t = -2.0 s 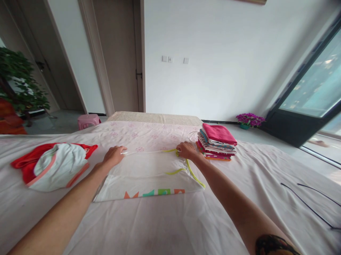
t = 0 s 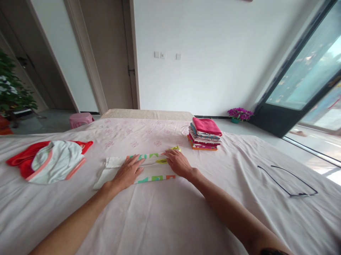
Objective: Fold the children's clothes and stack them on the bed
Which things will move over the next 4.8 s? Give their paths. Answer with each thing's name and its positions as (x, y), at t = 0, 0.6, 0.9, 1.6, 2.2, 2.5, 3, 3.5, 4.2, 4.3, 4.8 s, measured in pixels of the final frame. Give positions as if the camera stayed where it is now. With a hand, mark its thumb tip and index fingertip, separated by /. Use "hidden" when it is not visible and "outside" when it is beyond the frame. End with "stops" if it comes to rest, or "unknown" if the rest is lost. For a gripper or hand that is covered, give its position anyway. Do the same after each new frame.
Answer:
left hand: (143, 167)/(145, 160) (128, 175)/(129, 162) (125, 174)/(125, 162) (123, 173)/(122, 162) (130, 176)/(132, 164) (127, 174)/(125, 162) (114, 164)/(111, 164) (114, 164)/(101, 167) (104, 170)/(98, 172) (104, 174)/(98, 176) (101, 179)/(98, 182)
right hand: (168, 159)/(164, 155) (174, 163)/(176, 153) (187, 151)/(185, 147) (183, 161)/(178, 158) (179, 157)/(174, 153) (169, 164)/(167, 154) stops

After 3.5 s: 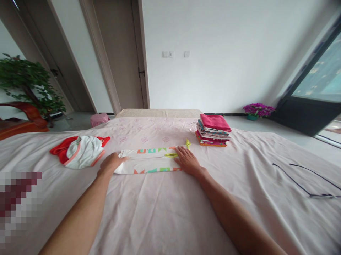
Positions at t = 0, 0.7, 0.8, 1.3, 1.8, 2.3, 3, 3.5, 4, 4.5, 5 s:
left hand: (127, 156)/(117, 158) (120, 160)/(115, 162) (119, 163)/(115, 165) (117, 168)/(115, 170) (132, 167)/(135, 158) (135, 160)/(141, 156) (127, 159)/(130, 159) (134, 164)/(134, 167) (136, 164)/(136, 165) (130, 163)/(130, 164) (135, 166)/(141, 163)
right hand: (176, 158)/(176, 149) (176, 159)/(176, 150) (176, 158)/(175, 149) (176, 158)/(175, 150) (175, 158)/(175, 149) (176, 159)/(175, 150) (175, 159)/(175, 150) (174, 165)/(165, 164) (174, 169)/(169, 171) (167, 170)/(166, 172) (158, 181)/(152, 168)

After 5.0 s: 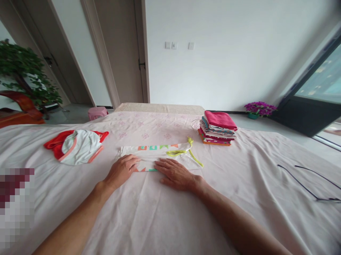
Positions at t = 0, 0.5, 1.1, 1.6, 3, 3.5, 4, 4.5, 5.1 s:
left hand: (135, 164)/(142, 161) (121, 162)/(117, 160) (119, 156)/(117, 152) (117, 158)/(116, 151) (135, 164)/(137, 154) (146, 155)/(146, 148) (130, 152)/(129, 147) (127, 155)/(117, 153) (126, 154)/(120, 155)

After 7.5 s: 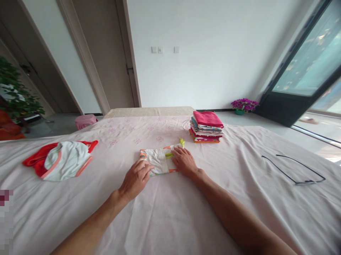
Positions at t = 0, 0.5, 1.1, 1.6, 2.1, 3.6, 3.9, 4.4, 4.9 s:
white printed child's top with yellow-green trim: (161, 161) (159, 162) (158, 161) (158, 162) (160, 162) (180, 157) (182, 155) (181, 156) (178, 156)
left hand: (148, 170)/(155, 169) (145, 174)/(150, 173) (149, 182)/(155, 177) (150, 177)/(155, 176) (143, 160)/(142, 160) (177, 145)/(174, 140) (178, 155)/(178, 146) (184, 168)/(184, 156) (184, 179)/(184, 163)
right hand: (173, 158)/(171, 152) (160, 147)/(163, 150) (160, 145)/(160, 145) (159, 159)/(160, 149) (163, 165)/(162, 153) (180, 145)/(179, 150) (185, 153)/(181, 149) (192, 155)/(188, 149) (178, 155)/(176, 146)

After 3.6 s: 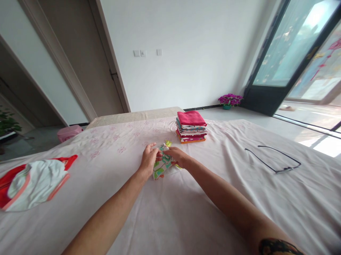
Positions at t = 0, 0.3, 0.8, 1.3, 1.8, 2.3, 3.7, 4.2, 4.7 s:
left hand: (159, 149)/(157, 144) (161, 160)/(161, 150) (170, 172)/(169, 159) (169, 184)/(169, 167) (164, 166)/(160, 154) (157, 172)/(157, 159) (130, 173)/(134, 167) stops
right hand: (163, 149)/(163, 154) (169, 156)/(165, 153) (177, 157)/(173, 151) (163, 159)/(161, 150) (162, 159)/(161, 149) (167, 162)/(168, 150) (164, 156)/(172, 157) (165, 157)/(168, 157) (165, 154)/(169, 154)

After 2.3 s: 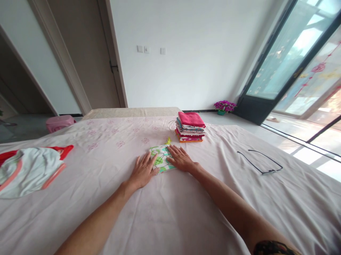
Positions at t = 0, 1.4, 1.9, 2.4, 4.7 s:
white printed child's top with yellow-green trim: (163, 159) (163, 158) (163, 159) (163, 159) (192, 116)
left hand: (157, 167)/(157, 155) (131, 166)/(134, 161) (132, 167)/(136, 161) (132, 167)/(136, 161) (136, 166)/(139, 163)
right hand: (167, 158)/(168, 147) (164, 152)/(171, 154) (165, 154)/(167, 153) (165, 150)/(169, 151) (196, 116)/(196, 113)

